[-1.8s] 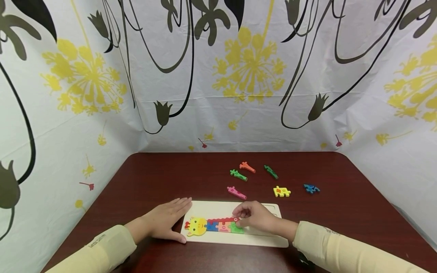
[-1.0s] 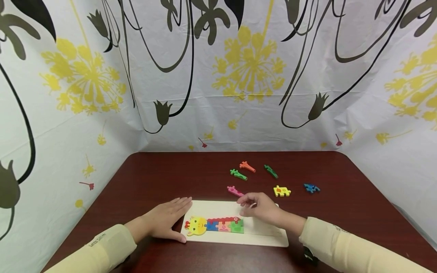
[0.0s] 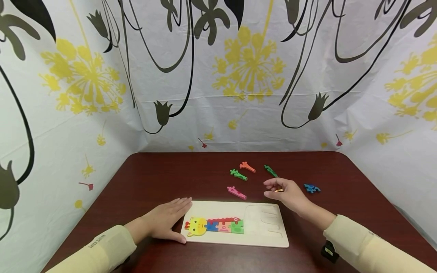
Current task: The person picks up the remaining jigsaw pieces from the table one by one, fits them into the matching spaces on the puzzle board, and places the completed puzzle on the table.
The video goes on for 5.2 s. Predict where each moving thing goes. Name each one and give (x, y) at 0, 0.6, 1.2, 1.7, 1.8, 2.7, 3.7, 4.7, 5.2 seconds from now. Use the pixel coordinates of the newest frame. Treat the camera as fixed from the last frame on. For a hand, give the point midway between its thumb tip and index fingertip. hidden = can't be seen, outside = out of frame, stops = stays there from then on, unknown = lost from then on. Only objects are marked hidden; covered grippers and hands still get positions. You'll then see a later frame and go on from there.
right hand: (268, 189) (285, 183) (291, 189) (290, 192) (290, 192) (290, 193) (290, 194) (288, 192) (285, 191)

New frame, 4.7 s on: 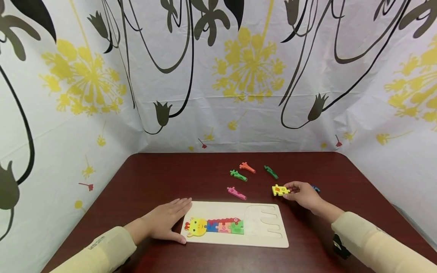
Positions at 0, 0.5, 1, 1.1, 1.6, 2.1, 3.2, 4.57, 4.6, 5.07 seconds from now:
yellow jigsaw piece with orange spots: (280, 190) (277, 190) (271, 195) (269, 195) (263, 203) (259, 208) (251, 222) (250, 225) stops
right hand: (288, 192) (284, 191) (278, 193) (276, 195) (269, 202) (264, 207) (256, 220) stops

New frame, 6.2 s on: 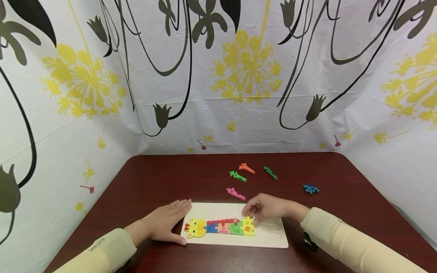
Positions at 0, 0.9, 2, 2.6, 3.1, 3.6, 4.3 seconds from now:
right hand: (252, 219) (266, 204) (304, 180) (314, 181) (316, 186) (315, 189) (315, 190)

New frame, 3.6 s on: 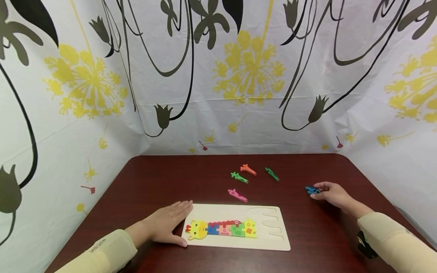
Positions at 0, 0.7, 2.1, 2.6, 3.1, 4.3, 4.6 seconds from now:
blue jigsaw piece: (313, 190) (314, 191) (314, 189) (309, 186) (304, 184) (283, 190) (278, 193)
right hand: (317, 191) (317, 192) (316, 191) (311, 188) (307, 184) (286, 190) (282, 193)

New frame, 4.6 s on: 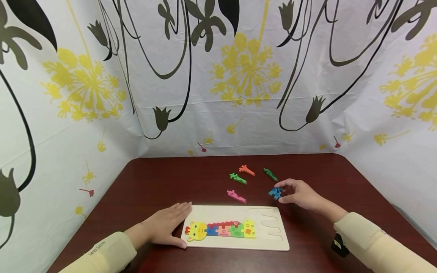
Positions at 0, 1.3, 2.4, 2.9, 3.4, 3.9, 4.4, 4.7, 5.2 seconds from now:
blue jigsaw piece: (276, 193) (257, 205) (251, 213) stops
right hand: (280, 193) (261, 206) (254, 212) (253, 214) stops

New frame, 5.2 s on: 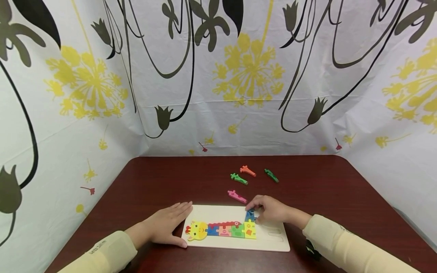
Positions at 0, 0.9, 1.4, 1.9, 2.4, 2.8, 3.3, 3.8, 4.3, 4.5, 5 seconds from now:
right hand: (254, 217) (253, 216) (253, 213) (253, 204) (251, 196) (248, 197) (246, 200) stops

